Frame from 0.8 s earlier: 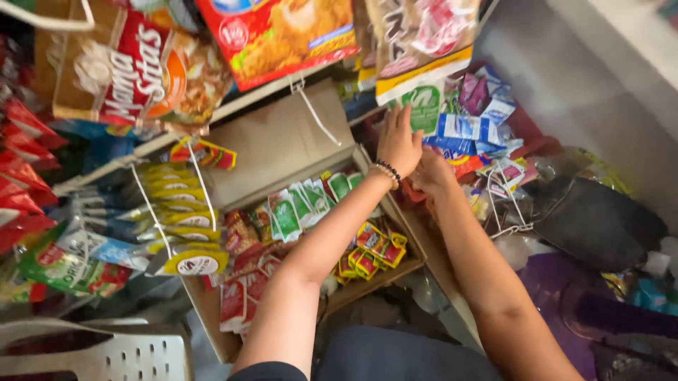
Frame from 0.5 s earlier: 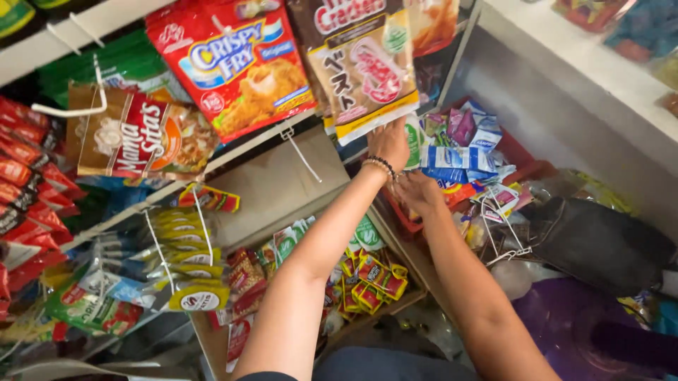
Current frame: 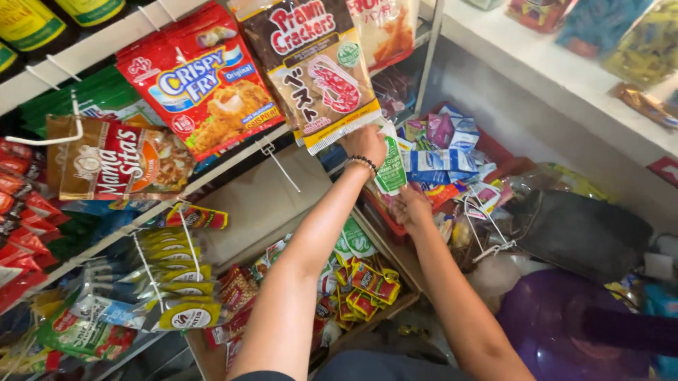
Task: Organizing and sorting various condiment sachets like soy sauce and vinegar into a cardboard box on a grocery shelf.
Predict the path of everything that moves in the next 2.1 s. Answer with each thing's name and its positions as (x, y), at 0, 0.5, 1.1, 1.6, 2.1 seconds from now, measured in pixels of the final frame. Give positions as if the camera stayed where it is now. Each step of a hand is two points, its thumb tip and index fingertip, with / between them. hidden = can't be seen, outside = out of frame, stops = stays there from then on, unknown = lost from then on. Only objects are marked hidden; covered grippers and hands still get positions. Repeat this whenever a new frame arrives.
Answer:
green and white vinegar sachet: (390, 167) (400, 163) (356, 245) (319, 275) (316, 237)
left hand: (381, 134)/(378, 132) (392, 131)/(387, 132) (328, 235)/(329, 238) (298, 293)/(298, 288) (262, 338)/(268, 333)
right hand: (403, 185)/(399, 191) (418, 194)/(415, 199) (385, 230)/(377, 227) (338, 266)/(333, 267) (321, 247)/(321, 243)

